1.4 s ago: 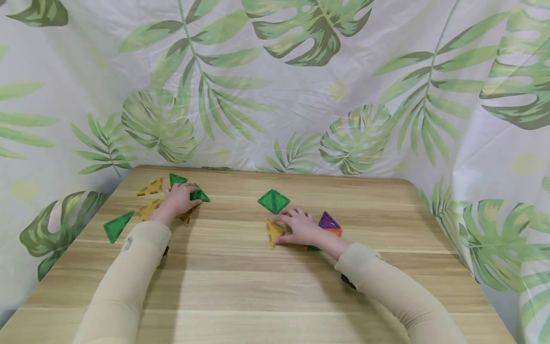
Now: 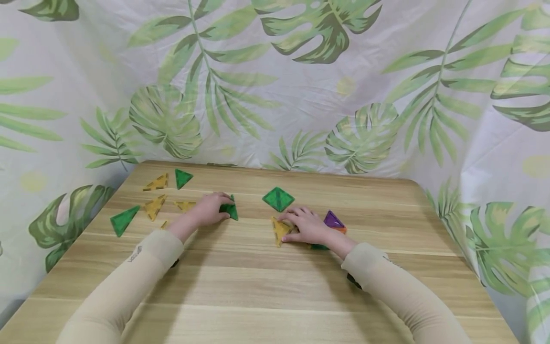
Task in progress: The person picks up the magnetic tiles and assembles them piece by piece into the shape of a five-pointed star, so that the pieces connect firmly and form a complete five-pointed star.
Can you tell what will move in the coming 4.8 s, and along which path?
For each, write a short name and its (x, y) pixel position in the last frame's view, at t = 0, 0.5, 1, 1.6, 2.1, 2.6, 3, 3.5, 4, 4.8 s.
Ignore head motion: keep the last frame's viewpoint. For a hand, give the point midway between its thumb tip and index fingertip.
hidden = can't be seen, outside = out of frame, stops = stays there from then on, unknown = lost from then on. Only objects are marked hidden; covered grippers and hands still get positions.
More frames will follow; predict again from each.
green triangle tile: (230, 209) (244, 221) (260, 228) (268, 230) (271, 234) stops
yellow triangle tile: (185, 206) (185, 206) (185, 206) (185, 206) (185, 206) (185, 206) (190, 209) (195, 210) (216, 209) (247, 211)
left hand: (224, 208) (238, 220) (253, 228) (258, 228) (226, 206) (195, 202) (179, 205) (184, 206) (205, 205) (236, 207)

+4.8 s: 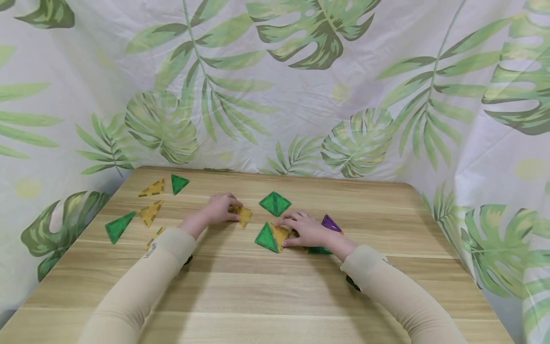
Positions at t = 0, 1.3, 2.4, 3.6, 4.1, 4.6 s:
yellow triangle tile: (156, 237) (156, 237) (166, 243) (185, 231) (203, 225) (219, 221)
left hand: (232, 211) (211, 208) (167, 230) (181, 226) (198, 222) (212, 218)
right hand: (269, 233) (245, 221) unknown

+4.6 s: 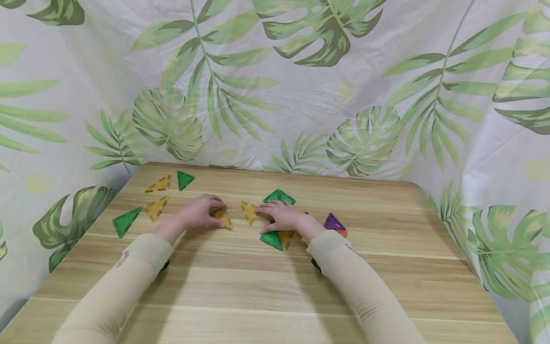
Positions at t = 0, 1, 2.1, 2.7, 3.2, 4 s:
yellow triangle tile: (249, 211) (249, 212) (246, 233) stops
yellow triangle tile: (223, 218) (241, 215) (236, 236) stops
green triangle tile: (184, 180) (184, 180) (185, 179) (198, 182) (212, 187) (232, 196)
left hand: (217, 215) (225, 206) (181, 194) (192, 198) (203, 204) (222, 215)

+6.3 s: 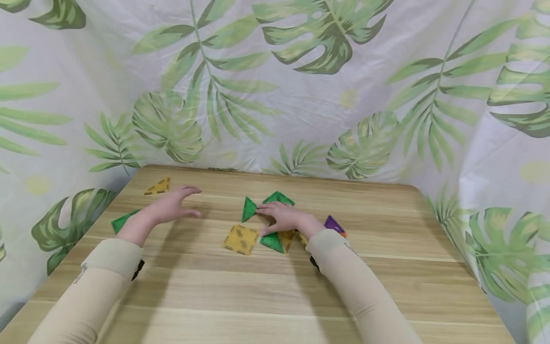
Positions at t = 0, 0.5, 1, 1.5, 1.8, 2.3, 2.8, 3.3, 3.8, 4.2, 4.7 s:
yellow triangle tile: (156, 207) (158, 206) (160, 207) (175, 206) (189, 205) (212, 204) (229, 203) (238, 204) stops
left hand: (192, 201) (160, 203) (160, 208) (175, 207) (188, 205) (210, 204) (226, 204) (234, 204) (210, 194) (178, 194) (165, 197)

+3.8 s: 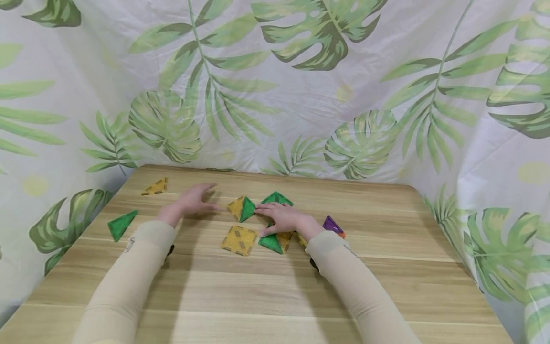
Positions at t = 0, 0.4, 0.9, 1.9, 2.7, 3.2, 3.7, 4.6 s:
yellow triangle tile: (157, 187) (157, 187) (162, 186) (182, 197) (197, 209) (204, 215) (207, 220) (208, 224)
left hand: (208, 195) (176, 195) (163, 198) (175, 206) (190, 214) (195, 219) (197, 222) (185, 218)

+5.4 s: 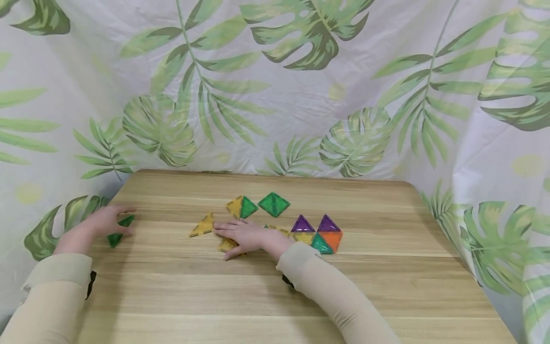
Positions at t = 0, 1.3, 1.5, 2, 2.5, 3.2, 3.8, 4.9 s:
green triangle tile: (119, 230) (136, 227) (142, 227) (159, 224) (181, 220) (198, 222) stops
left hand: (129, 219) (138, 221) (143, 221) (160, 217) (180, 213) (197, 217) (203, 209) (293, 218)

